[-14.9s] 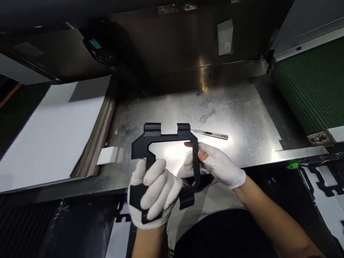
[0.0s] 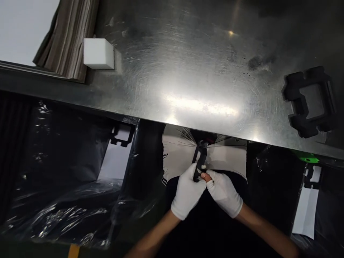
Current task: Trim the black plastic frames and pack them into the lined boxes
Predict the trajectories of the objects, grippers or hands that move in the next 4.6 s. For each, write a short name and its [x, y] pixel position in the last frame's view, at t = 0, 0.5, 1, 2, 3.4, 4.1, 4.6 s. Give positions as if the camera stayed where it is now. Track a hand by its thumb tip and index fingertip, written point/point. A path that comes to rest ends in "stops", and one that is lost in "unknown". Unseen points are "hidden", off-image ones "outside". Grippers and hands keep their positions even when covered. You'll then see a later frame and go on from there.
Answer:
black plastic frame: [200, 161] [198, 162] [180, 150] [185, 165] [148, 175] [211, 97] [205, 93]
slim metal utility knife: [204, 174] [226, 158] [212, 161] [203, 179] [239, 172] [217, 118] [239, 100]
left hand: [205, 178]/[207, 170] [197, 174]/[202, 171] [183, 162]/[191, 160] [202, 177]/[194, 175] [137, 192]/[152, 219] [216, 78]/[213, 109] [201, 78]/[203, 109]
right hand: [202, 173]/[204, 184] [215, 162]/[215, 155] [204, 161]/[203, 159] [205, 180]/[208, 184] [240, 173]/[237, 185] [215, 120]/[211, 116] [236, 102]/[233, 105]

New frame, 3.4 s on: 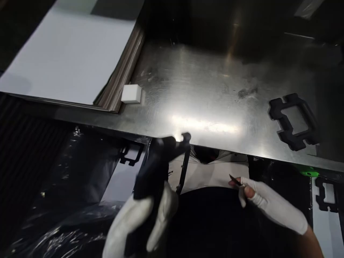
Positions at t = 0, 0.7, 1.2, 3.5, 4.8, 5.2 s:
black plastic frame: [164, 179] [209, 121] [205, 118] [111, 160] hidden hidden
black plastic frame: [294, 121] [294, 121] [294, 121] [299, 116] hidden [201, 181]
slim metal utility knife: [239, 183] [216, 135] [233, 121] [235, 122] [202, 194] [201, 196]
left hand: [159, 189]/[165, 217] [212, 108]/[211, 129] [202, 109]/[204, 129] [110, 165]/[122, 165] unknown
right hand: [241, 184]/[239, 198] [215, 137]/[212, 133] [231, 122]/[230, 124] [275, 140]/[285, 143] [204, 198]/[203, 199] [204, 197]/[204, 206]

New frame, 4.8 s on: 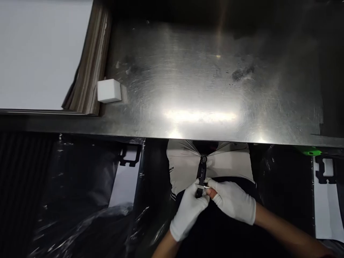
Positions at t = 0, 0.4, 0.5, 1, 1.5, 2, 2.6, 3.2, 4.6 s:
black plastic frame: hidden [202, 175] [202, 175] [202, 173] [202, 177] [196, 176] [195, 175] [195, 176] hidden
slim metal utility knife: [205, 187] [204, 189] [204, 189] [204, 188] [219, 186] [213, 192] [214, 192] [215, 190] [241, 166]
right hand: [207, 190]/[206, 192] [206, 189]/[208, 197] [207, 190]/[208, 198] [206, 189]/[202, 185] [219, 187]/[227, 199] [215, 193]/[219, 201] [214, 191]/[219, 201] [215, 189]/[219, 200] [240, 169]/[242, 181]

